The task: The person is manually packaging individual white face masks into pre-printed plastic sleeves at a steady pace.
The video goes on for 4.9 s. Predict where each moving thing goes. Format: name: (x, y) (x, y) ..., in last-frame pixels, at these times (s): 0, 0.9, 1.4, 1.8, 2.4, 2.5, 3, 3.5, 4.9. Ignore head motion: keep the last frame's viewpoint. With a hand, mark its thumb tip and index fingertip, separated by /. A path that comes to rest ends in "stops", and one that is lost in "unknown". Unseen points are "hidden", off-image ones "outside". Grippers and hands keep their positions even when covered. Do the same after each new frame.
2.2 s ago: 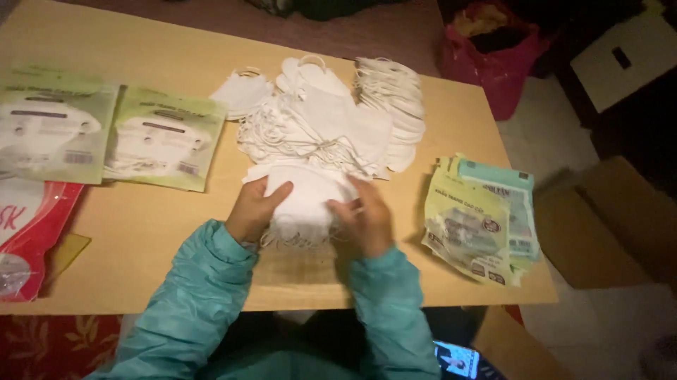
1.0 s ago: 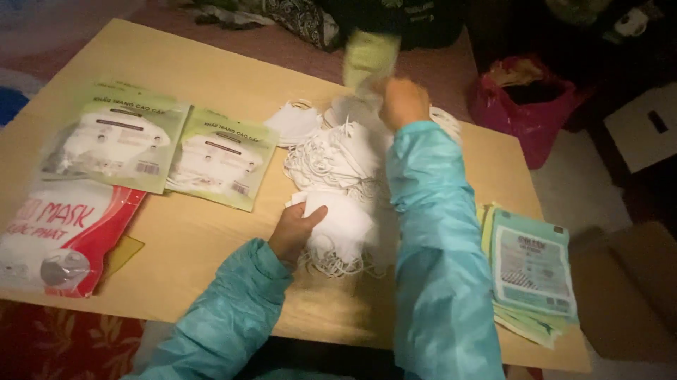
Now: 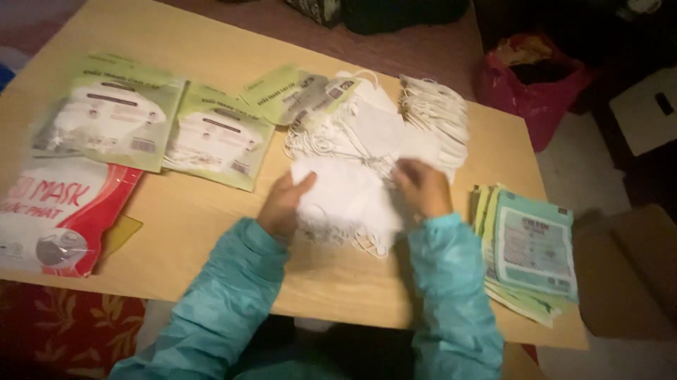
small stack of white face masks: (338, 198) (324, 196) (342, 193) (334, 199) (334, 196) (333, 195) (337, 203) (334, 204) (328, 203)
left hand: (320, 169)/(321, 167) (301, 174)/(270, 133) (301, 161)/(315, 166) (318, 174)/(314, 176) (311, 172)/(308, 175) (311, 170)/(307, 176) (312, 172)/(320, 171) (304, 164)/(317, 168) (308, 182)/(319, 171)
right hand: (392, 173)/(399, 161) (370, 199)/(384, 181) (397, 179)/(398, 172) (382, 184)/(382, 179) (364, 190)/(370, 186) (369, 189)/(375, 187) (389, 191)/(392, 190) (382, 196)/(376, 187) (425, 198)/(428, 198)

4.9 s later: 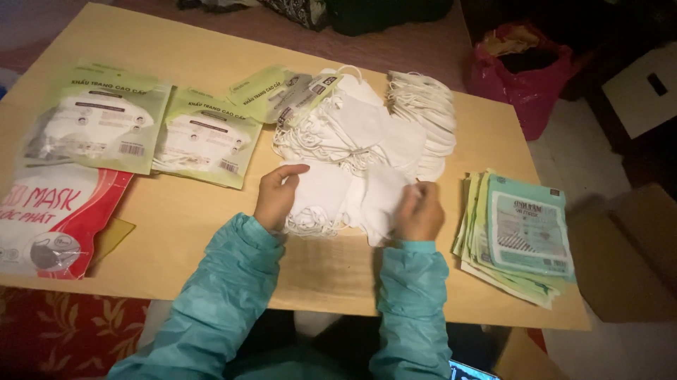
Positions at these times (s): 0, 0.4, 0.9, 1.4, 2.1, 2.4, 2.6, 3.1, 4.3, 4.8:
left hand: (297, 178)/(307, 167) (329, 183)/(324, 172) (311, 184)/(320, 172) (307, 180)/(315, 168) (307, 178)/(314, 167) (310, 164)/(322, 169) (324, 184)/(323, 174) (314, 188)/(322, 173) (308, 170)/(312, 177) (322, 177)/(320, 172)
right hand: (412, 188)/(416, 187) (358, 188)/(368, 181) (385, 204)/(400, 195) (374, 205)/(390, 199) (433, 191)/(435, 193) (382, 188)/(387, 184) (369, 186)/(373, 184) (390, 196)/(399, 192) (429, 190)/(427, 184) (383, 182)/(374, 172)

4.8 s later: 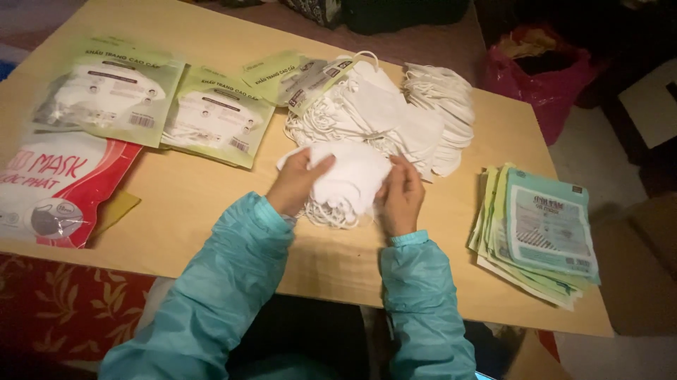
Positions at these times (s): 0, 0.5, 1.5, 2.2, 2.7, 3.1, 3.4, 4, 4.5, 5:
small stack of white face masks: (341, 184) (295, 149) (331, 176) (339, 163) (331, 168) (338, 175) (338, 175) (342, 179) (335, 175) (333, 166)
left hand: (337, 157)/(334, 153) (279, 125)/(292, 120) (318, 157)/(315, 155) (320, 139)/(330, 139) (315, 143)/(312, 136) (326, 157)/(326, 134) (322, 159)/(335, 154) (348, 164)/(344, 156) (321, 159)/(332, 156) (320, 142)/(322, 139)
right hand: (399, 167)/(390, 157) (313, 179)/(350, 145) (385, 181)/(404, 169) (377, 149)/(374, 148) (433, 143)/(420, 151) (375, 154)/(380, 146) (401, 178)/(427, 167) (382, 162)/(388, 157) (408, 179)/(421, 174) (454, 164)/(457, 160)

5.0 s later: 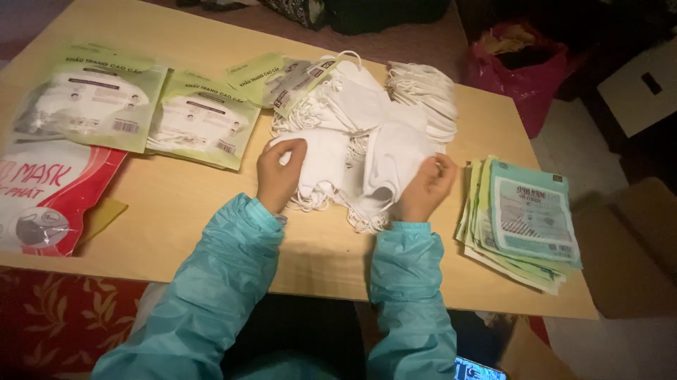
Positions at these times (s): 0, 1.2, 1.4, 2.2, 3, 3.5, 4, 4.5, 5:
small stack of white face masks: (319, 167) (331, 184) (322, 179) (330, 181) (319, 177) (321, 176) (328, 180) (341, 174) (300, 168)
left hand: (305, 144)/(307, 141) (312, 159)/(313, 151) (305, 157)/(307, 150) (316, 163)/(314, 131) (299, 145)/(310, 139) (298, 159)/(311, 150) (295, 164)/(310, 157) (326, 159)/(319, 154) (284, 152)/(290, 156)
right hand: (436, 160)/(439, 156) (384, 160)/(397, 157) (380, 182)/(403, 179) (364, 158)/(366, 161) (400, 160)/(395, 158) (383, 182)/(404, 177) (413, 167)/(429, 163) (389, 156)/(395, 153) (413, 158)/(416, 152)

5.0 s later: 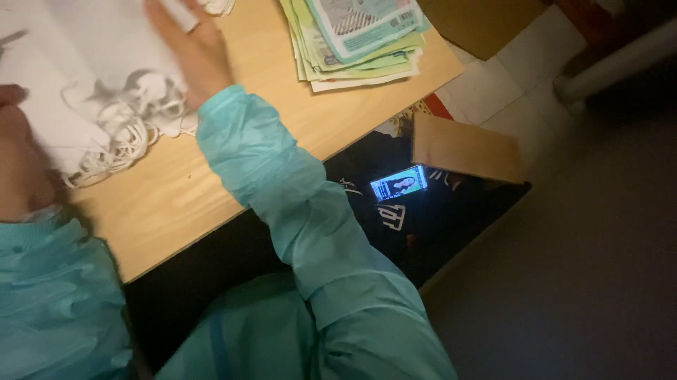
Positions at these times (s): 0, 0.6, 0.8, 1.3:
small stack of white face masks: (64, 116) (101, 117) (94, 109) (104, 94)
left hand: (13, 110)/(24, 110) (41, 92)/(49, 96) (7, 76)/(58, 88) (42, 87)/(64, 95)
right hand: (152, 6)/outside (170, 27)/outside (152, 33)/(158, 5) (130, 31)/(142, 21)

